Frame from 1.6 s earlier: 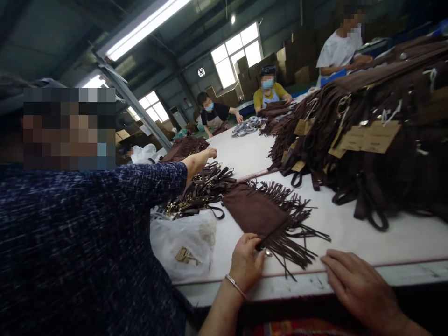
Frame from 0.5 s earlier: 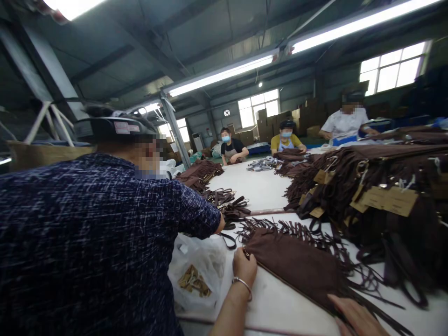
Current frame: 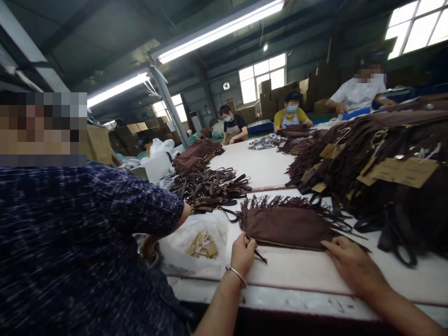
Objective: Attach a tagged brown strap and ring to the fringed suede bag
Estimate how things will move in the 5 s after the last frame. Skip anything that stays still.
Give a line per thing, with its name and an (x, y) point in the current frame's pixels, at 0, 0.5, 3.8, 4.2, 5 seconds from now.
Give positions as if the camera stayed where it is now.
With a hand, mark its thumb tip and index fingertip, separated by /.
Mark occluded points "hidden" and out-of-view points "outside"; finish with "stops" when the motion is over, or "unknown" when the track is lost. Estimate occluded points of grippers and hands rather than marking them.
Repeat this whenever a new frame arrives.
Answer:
brown wrist strap with gold clasp: hidden hidden hidden (301, 274) (304, 292)
left hand: (254, 241)/(253, 235) (273, 274)/(275, 276) (236, 218)/(234, 218) (306, 313)/(308, 313) (283, 266)/(285, 279)
right hand: (329, 250)/(321, 242) (288, 265)/(282, 257) (321, 276)/(315, 266) (300, 244)/(288, 250) (296, 288)/(289, 275)

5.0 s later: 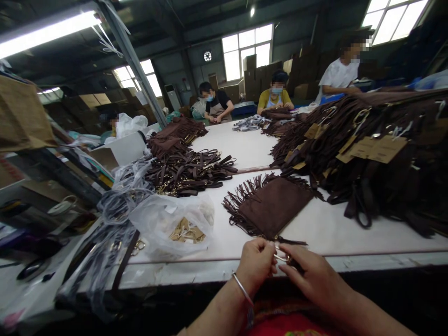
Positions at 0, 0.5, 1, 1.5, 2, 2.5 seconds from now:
brown wrist strap with gold clasp: (293, 263) (292, 262) (295, 262) (298, 259) (289, 243) (294, 239)
left hand: (274, 241)/(275, 254) (273, 246)/(274, 255) (263, 246)/(265, 249) (267, 240)/(264, 237) (268, 238)/(271, 233) (282, 239)/(285, 239)
right hand: (286, 261)/(278, 250) (283, 260)/(277, 254) (287, 259)/(281, 255) (289, 254)/(283, 249) (281, 240)/(278, 241) (290, 238)/(287, 238)

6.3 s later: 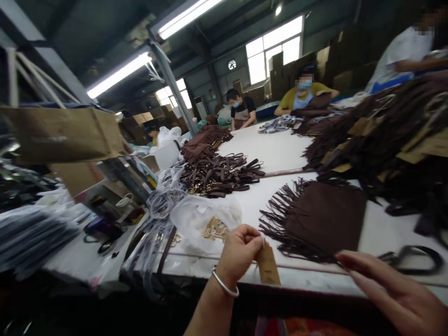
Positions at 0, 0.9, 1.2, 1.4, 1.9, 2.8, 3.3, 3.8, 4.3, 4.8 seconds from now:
brown wrist strap with gold clasp: (410, 260) (410, 260) (410, 260) (410, 260) (410, 260) (397, 255) stops
kraft paper tag with white string: (267, 265) (384, 312) (386, 323) hidden hidden hidden hidden hidden hidden (335, 273)
left hand: (264, 242)/(260, 241) (323, 289)/(323, 292) (339, 297)/(335, 305) outside/(381, 335) (357, 290)/(353, 304) (338, 269)/(330, 269) (338, 270)/(331, 268) (339, 268)/(332, 268) (335, 264)/(333, 269) (332, 277)/(335, 282)
right hand: (347, 279)/(333, 260) (382, 304)/(365, 290) (389, 325)/(366, 302) (370, 325)/(347, 285) (364, 294)/(354, 296) (346, 249)/(343, 257) (342, 250)/(344, 259) (344, 254)/(347, 263) (344, 258)/(341, 265) (370, 279)/(355, 273)

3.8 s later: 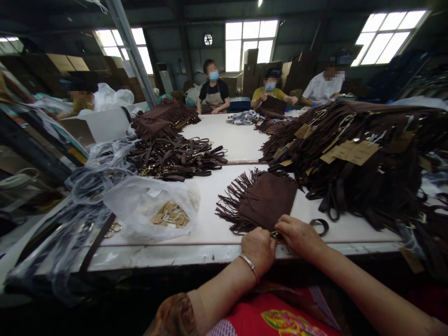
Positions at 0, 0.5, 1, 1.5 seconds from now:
left hand: (275, 241)/(269, 242) (272, 238)/(270, 243) (269, 249)/(271, 252) (277, 253)/(271, 252)
right hand: (279, 230)/(280, 236) (278, 233)/(276, 238) (293, 246)/(284, 243) (277, 259)/(276, 253)

